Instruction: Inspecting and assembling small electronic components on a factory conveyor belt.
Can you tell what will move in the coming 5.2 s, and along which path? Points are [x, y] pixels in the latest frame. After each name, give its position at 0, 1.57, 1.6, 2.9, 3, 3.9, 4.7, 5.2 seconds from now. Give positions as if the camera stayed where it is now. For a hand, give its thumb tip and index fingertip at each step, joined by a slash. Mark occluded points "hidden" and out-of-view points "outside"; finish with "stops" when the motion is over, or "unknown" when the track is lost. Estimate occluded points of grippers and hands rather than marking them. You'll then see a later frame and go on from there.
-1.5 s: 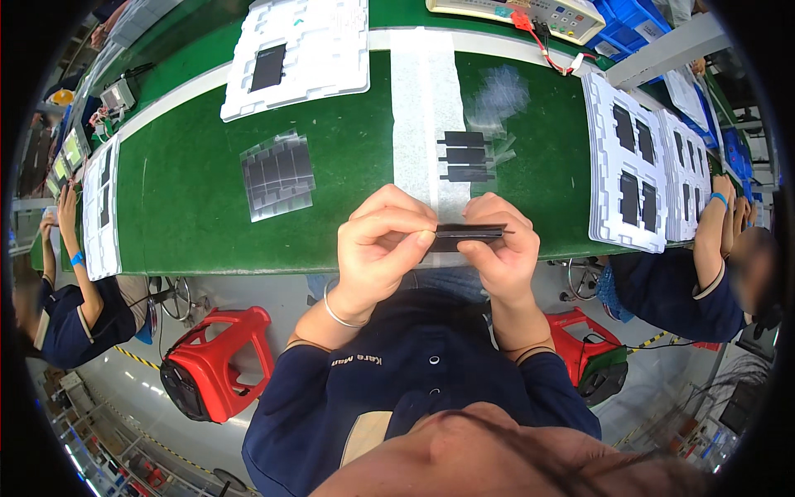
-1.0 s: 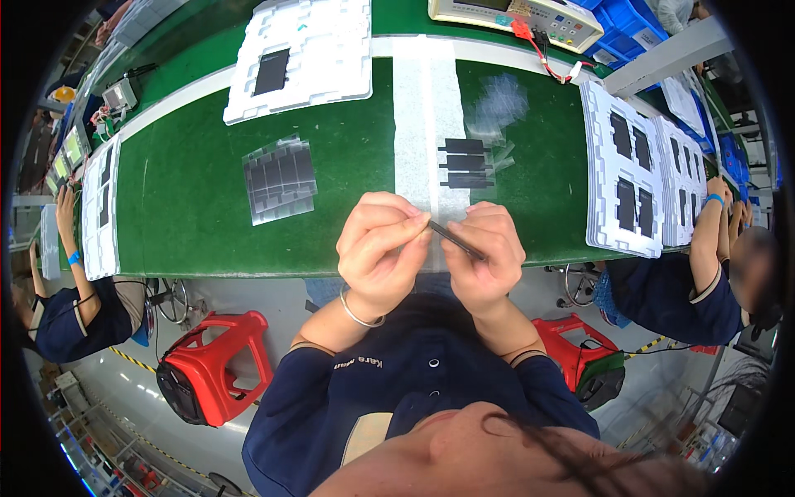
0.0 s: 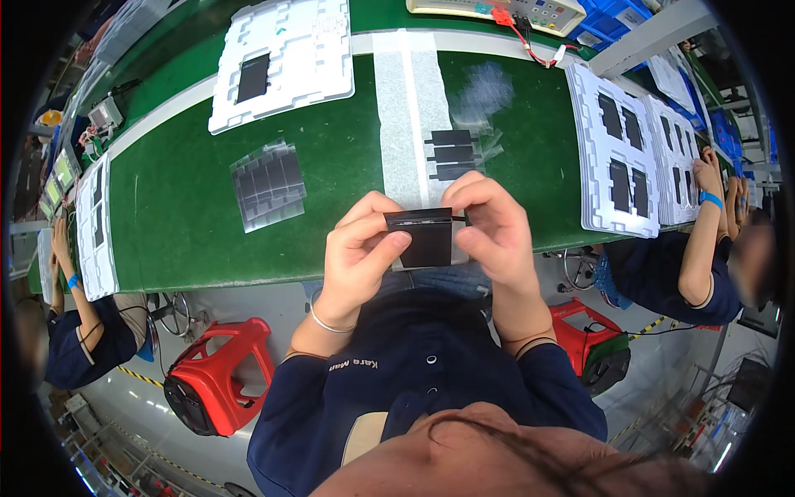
black phone battery: [422, 237] [422, 226] [421, 227] [429, 222] [422, 221] [412, 220] [413, 223] [412, 207]
left hand: [407, 236]/[414, 229] [414, 233]/[415, 216] [416, 233]/[416, 216] [410, 233]/[423, 236] [406, 233]/[419, 239] [384, 220]/[414, 219] [402, 230]/[415, 233] [387, 216]/[416, 198]
right hand: [441, 236]/[448, 212] [454, 223]/[457, 212] [452, 222]/[457, 209] [445, 210]/[440, 194] [439, 211]/[436, 193] [426, 234]/[417, 183] [437, 202]/[439, 203] [485, 158]/[448, 186]

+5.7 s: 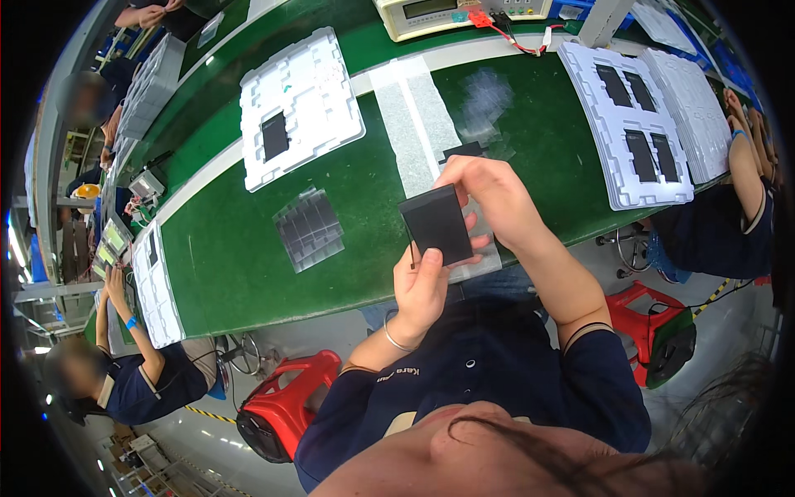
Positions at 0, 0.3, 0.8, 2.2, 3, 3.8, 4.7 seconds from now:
black phone battery: [437, 225] [438, 229] [441, 239] [296, 114] [302, 112] [307, 117] [307, 117]
clear sheet of black adhesive strips: [463, 154] [463, 154] [463, 154] [464, 186] [461, 248] [407, 185] [423, 177]
left hand: [429, 246]/[445, 211] [433, 251]/[452, 216] [441, 251]/[464, 234] [291, 134]/[290, 116] [347, 148]/[333, 113] [404, 188]/[406, 179] [402, 165]/[401, 136]
right hand: [459, 168]/[441, 196] [486, 169]/[435, 187] [447, 199]/[447, 196] [478, 245]/[473, 198] [483, 257]/[475, 254] [434, 174]/[420, 161] [487, 98]/[501, 81]

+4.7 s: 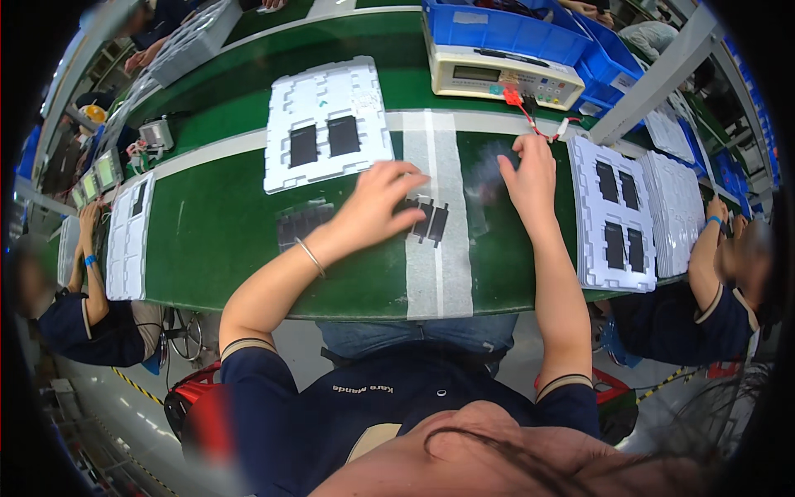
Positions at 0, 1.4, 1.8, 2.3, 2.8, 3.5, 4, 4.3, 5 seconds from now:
black phone battery: [303, 145] [297, 134] [322, 141] [330, 140] [330, 145] [384, 189] [420, 215] [430, 229] [425, 230]
left hand: [409, 205]/[417, 179] [282, 119]/[283, 113] [305, 124]/[308, 119] [314, 125]/[316, 120] [314, 129]/[316, 123] [377, 162]/[379, 155] [416, 221]/[425, 222] [423, 240]/[409, 251] [418, 233]/[416, 238]
right hand: [497, 167]/[514, 156] [499, 191]/[513, 147] [468, 163]/[483, 126] [493, 167]/[502, 129] [489, 236]/[483, 164] [469, 175]/[461, 146] [434, 205]/[436, 205] [436, 207]/[439, 211] [434, 207]/[433, 202]

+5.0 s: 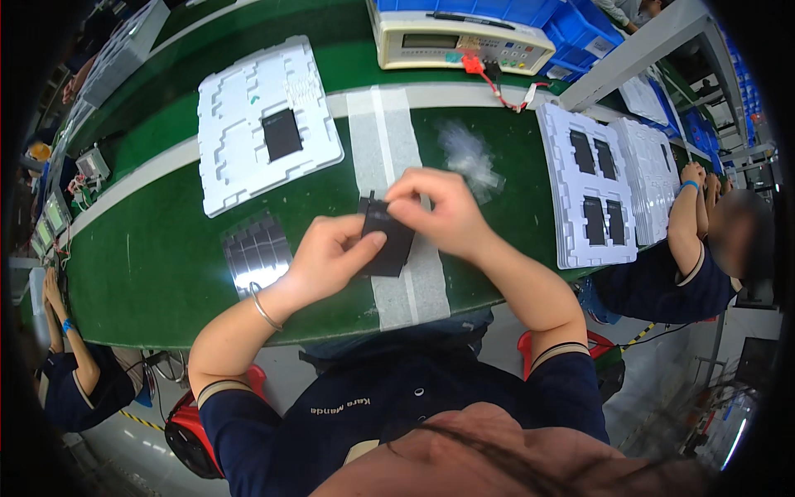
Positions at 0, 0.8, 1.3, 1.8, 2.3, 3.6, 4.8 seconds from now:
black phone battery: [386, 239] [380, 223] [388, 234] [383, 235] [360, 206] [350, 198] [363, 208]
left hand: [379, 235]/[377, 240] [372, 222]/[385, 220] [380, 232]/[391, 233] [380, 230]/[387, 233] [352, 207]/[367, 198] [340, 198]/[357, 190] [354, 208]/[369, 201]
right hand: [393, 205]/[392, 199] [394, 206]/[395, 176] [405, 189]/[406, 202] [396, 203]/[407, 199] [389, 204]/[384, 201] [384, 220]/[391, 209] [399, 215]/[375, 205]

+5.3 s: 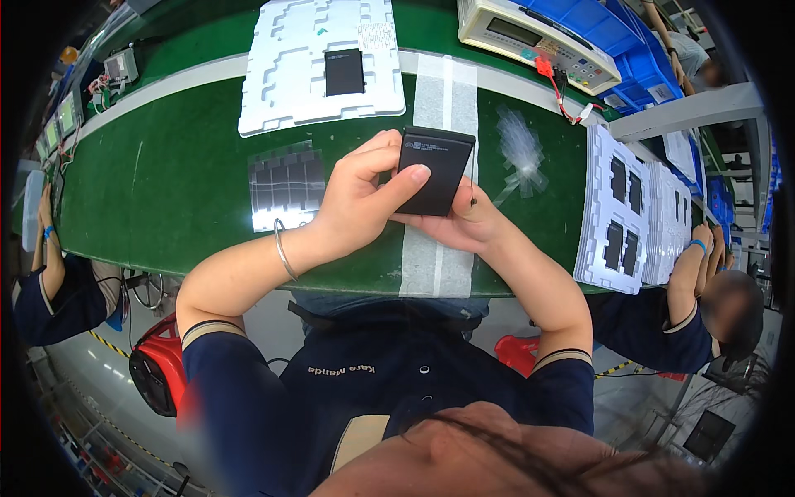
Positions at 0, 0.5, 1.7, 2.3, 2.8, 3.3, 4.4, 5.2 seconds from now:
black phone battery: [434, 171] [490, 198] [481, 221] [477, 219] hidden hidden [476, 219] [465, 215]
clear sheet of black adhesive strips: hidden [432, 181] [416, 216] [416, 218] [416, 218] [416, 217] [417, 214] [413, 206]
left hand: [422, 176]/[419, 181] [409, 227]/[434, 199] [406, 273]/[415, 228] [404, 273]/[417, 231] unknown
right hand: [478, 191]/[399, 157] [507, 242]/[494, 179] [490, 247]/[479, 211] [487, 246]/[476, 209] unknown

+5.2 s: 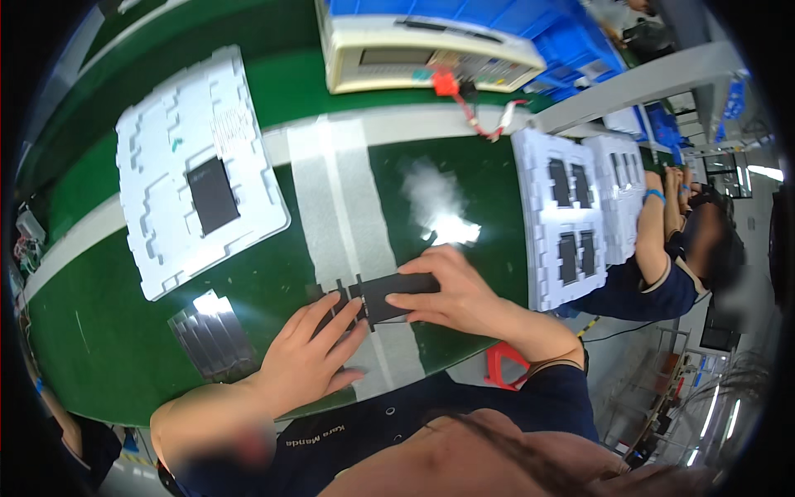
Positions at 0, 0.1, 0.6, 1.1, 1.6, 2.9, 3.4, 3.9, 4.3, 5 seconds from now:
black phone battery: [397, 296] [398, 297] [403, 312] [374, 379] [378, 377] [381, 386] [375, 387] [317, 283] [360, 249] [390, 248]
clear sheet of black adhesive strips: [340, 306] [339, 305] [363, 272] [353, 332] [380, 293] [394, 290] stops
left hand: [355, 376]/[361, 328] [355, 374]/[358, 329] [364, 393]/[369, 376] [365, 374]/[367, 357] [378, 379]/[383, 364] [382, 391]/[391, 373] [376, 390]/[383, 372] [313, 260]/[287, 229] [318, 266]/[316, 203] [314, 268]/[283, 259]
right hand: [415, 321]/[393, 303] [414, 323]/[391, 304] [412, 319]/[419, 304] [393, 361]/[393, 342] [411, 315]/[420, 315] outside outside/[623, 494] [403, 306]/[367, 172] [371, 243]/[342, 176] [350, 254]/[361, 234]

